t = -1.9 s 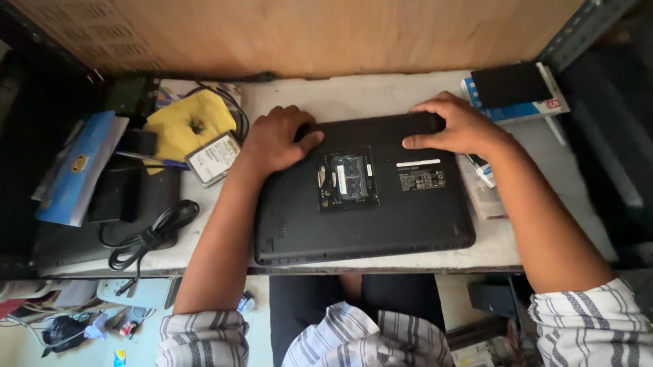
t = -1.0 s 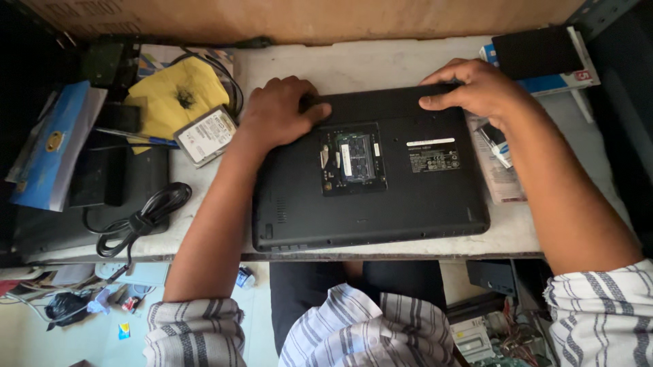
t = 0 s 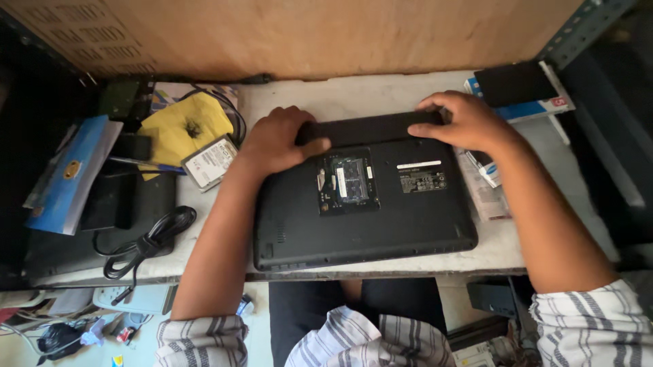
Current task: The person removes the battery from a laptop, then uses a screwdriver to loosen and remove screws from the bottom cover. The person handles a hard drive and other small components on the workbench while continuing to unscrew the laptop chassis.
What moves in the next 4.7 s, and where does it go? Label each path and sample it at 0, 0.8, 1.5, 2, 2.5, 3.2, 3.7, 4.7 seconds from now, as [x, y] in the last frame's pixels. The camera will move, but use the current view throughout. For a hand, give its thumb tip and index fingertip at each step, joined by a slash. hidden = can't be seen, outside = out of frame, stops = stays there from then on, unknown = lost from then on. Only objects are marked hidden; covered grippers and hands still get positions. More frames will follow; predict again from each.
black laptop battery: [369, 129] [368, 129] [373, 132] [369, 130] [369, 130] [370, 130] [372, 127] [369, 97]
green-handled screwdriver: hidden hidden hidden hidden hidden [437, 112] [440, 102] [439, 83]
left hand: [326, 146]/[312, 124] [324, 145]/[309, 123] [326, 149]/[308, 130] [327, 146]/[306, 131] [326, 147]/[310, 129] [318, 137]/[307, 128] [316, 117]/[308, 118] [315, 106]/[309, 91]
right hand: [413, 134]/[420, 109] [413, 137]/[420, 107] [416, 140]/[423, 107] [415, 138]/[418, 110] [417, 135]/[416, 107] [419, 123]/[418, 103] [420, 108]/[417, 101] [423, 90]/[428, 73]

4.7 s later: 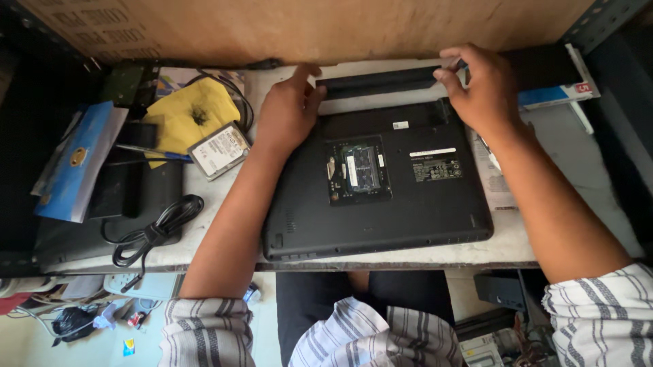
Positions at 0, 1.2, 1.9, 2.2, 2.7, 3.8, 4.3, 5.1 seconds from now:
black laptop battery: [380, 82] [373, 64] stops
green-handled screwdriver: [456, 66] [531, 56] [489, 65] [487, 59] [484, 59] [486, 64] [493, 60] [486, 59]
left hand: [322, 91]/[316, 75] [311, 108]/[315, 105] [303, 109]/[306, 108] [304, 109]/[306, 108] [303, 108]/[307, 107] [302, 104]/[306, 106] [305, 105]/[308, 105] [307, 102]/[308, 104]
right hand: [438, 74]/[444, 56] [539, 30]/[554, 11] [492, 39]/[507, 24] [484, 55]/[505, 5] [479, 51]/[500, 11] [482, 55]/[493, 25] [490, 45]/[510, 0] [489, 45]/[507, 15]

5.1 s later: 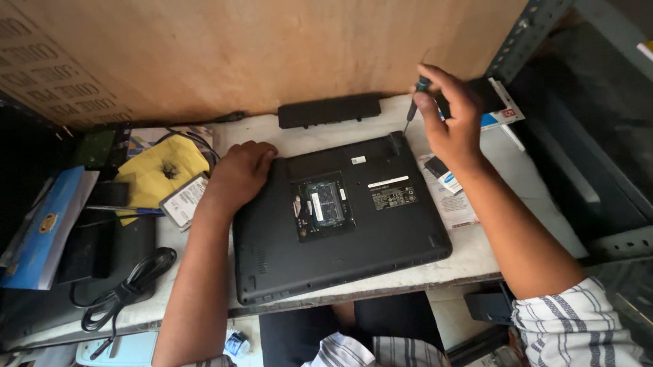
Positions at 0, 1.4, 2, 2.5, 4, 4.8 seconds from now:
green-handled screwdriver: [414, 104] [422, 98] [421, 99] [425, 96] [369, 144] [404, 126]
left hand: [271, 153]/[272, 154] [271, 154]/[271, 154] [270, 153]/[270, 155] [274, 157]/[276, 148] [186, 254]/[183, 250] [179, 238]/[165, 210]
right hand: [415, 93]/[422, 70] [434, 86]/[434, 48] [430, 88]/[428, 52] [436, 84]/[442, 50] [386, 129]/[379, 124] [436, 119]/[417, 125]

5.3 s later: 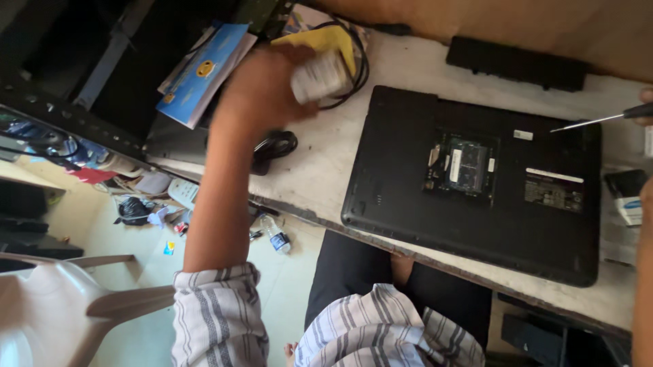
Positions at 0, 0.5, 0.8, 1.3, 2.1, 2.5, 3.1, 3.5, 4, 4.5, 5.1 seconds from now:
green-handled screwdriver: [624, 115] [610, 105] [613, 109] [604, 108] [599, 114] [604, 114] [607, 108] [597, 111] [602, 114] [607, 108] [607, 108]
silver hard drive: [318, 77] [282, 63] [272, 53] [250, 46] outside stops
yellow envelope: [324, 43] [324, 43] [324, 43] [324, 43] [324, 43] [305, 68] outside outside outside stops
white patterned booklet: [326, 22] [326, 22] [326, 22] [326, 22] [326, 22] [326, 22] [326, 22] [326, 22] [326, 22] [325, 36] [297, 36]
looped black cable: [363, 66] [363, 66] [363, 66] [363, 66] [363, 66] [363, 66] [363, 66] [363, 66] [363, 66] [363, 66] [346, 55]
left hand: [312, 106]/[309, 54] [279, 89]/[268, 45] [270, 82]/[259, 31] [255, 75]/[225, 16] [213, 20]/outside [276, 47]/[282, 25] outside outside [281, 71]/[268, 45] [289, 58]/[301, 4] [289, 42]/[278, 24]
right hand: outside/[622, 115] outside/[622, 116] outside/[626, 118] outside/[631, 93] outside/[621, 98] outside/[633, 92] outside/[638, 82] [651, 87]/[629, 80] outside/[631, 88] [651, 87]/outside [637, 93]/outside

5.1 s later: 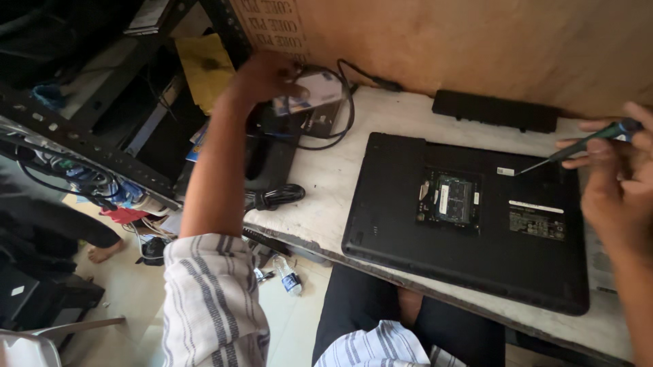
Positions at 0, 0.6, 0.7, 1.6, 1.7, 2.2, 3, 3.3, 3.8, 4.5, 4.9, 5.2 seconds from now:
green-handled screwdriver: [572, 150] [575, 149] [570, 151] [533, 165] [539, 164] [584, 158] outside hidden hidden hidden hidden [345, 108]
white patterned booklet: [309, 92] [249, 72] [240, 78] stops
looped black cable: [349, 107] [333, 101] stops
clear plastic retail package: [600, 263] [600, 263] [600, 263] [600, 263] [600, 263] [600, 263] [600, 263] [600, 263] [598, 258] [646, 182] [371, 117] [309, 100]
Samsung phone battery: [622, 236] [622, 236] [622, 236] [622, 236] [622, 236] [622, 236] [622, 236] [622, 236] [617, 232] [458, 138] [388, 96] [326, 85]
left hand: [304, 96]/[295, 82] [234, 68]/[213, 44] [270, 77]/[254, 50] [409, 127]/[382, 131] [394, 112]/[377, 122] [337, 100]/[340, 101] [302, 179]/[293, 188] [307, 165]/[304, 183] [350, 134]/[348, 138] [317, 120]/[313, 120] [288, 125]/[283, 123] [280, 129]/[283, 133]
right hand: [594, 138]/[623, 107] [594, 136]/[626, 113] [593, 140]/[626, 115] [549, 158]/[582, 131] [557, 154]/[593, 127] [627, 154]/[607, 147] outside outside [600, 241]/[652, 221] [607, 149]/[630, 119] [375, 89]/[381, 73] [311, 79]/[323, 83]

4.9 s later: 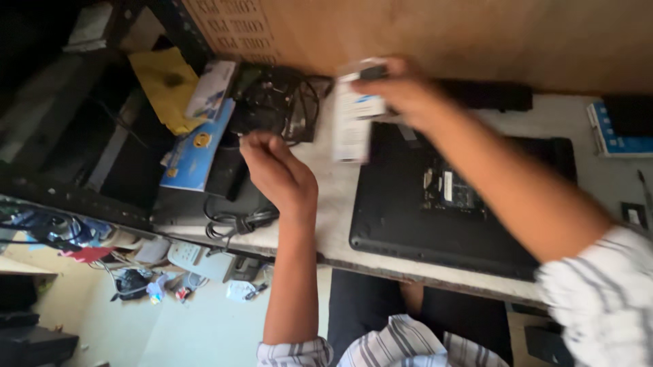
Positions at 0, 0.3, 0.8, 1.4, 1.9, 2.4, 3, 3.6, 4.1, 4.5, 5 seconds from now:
green-handled screwdriver: hidden [325, 109] [362, 83] hidden hidden hidden hidden hidden hidden hidden hidden
clear plastic retail package: [354, 115] [286, 104] [277, 112] [274, 124] stops
Samsung phone battery: [369, 92] [302, 86] [296, 111] [292, 123] [295, 120] [304, 115] stops
left hand: [274, 135]/[268, 133] [266, 140]/[269, 144] [298, 138]/[298, 137] [304, 150]/[299, 152] [296, 151]/[293, 144] [312, 144]/[306, 145] [254, 135]/[250, 132] [212, 107]/[211, 108] [221, 126]/[226, 113] [230, 126]/[231, 113] [204, 76]/[198, 56]
right hand: [356, 87]/[359, 69] [286, 82]/[298, 85] [340, 92]/[339, 81] [603, 127]/[611, 121] unknown

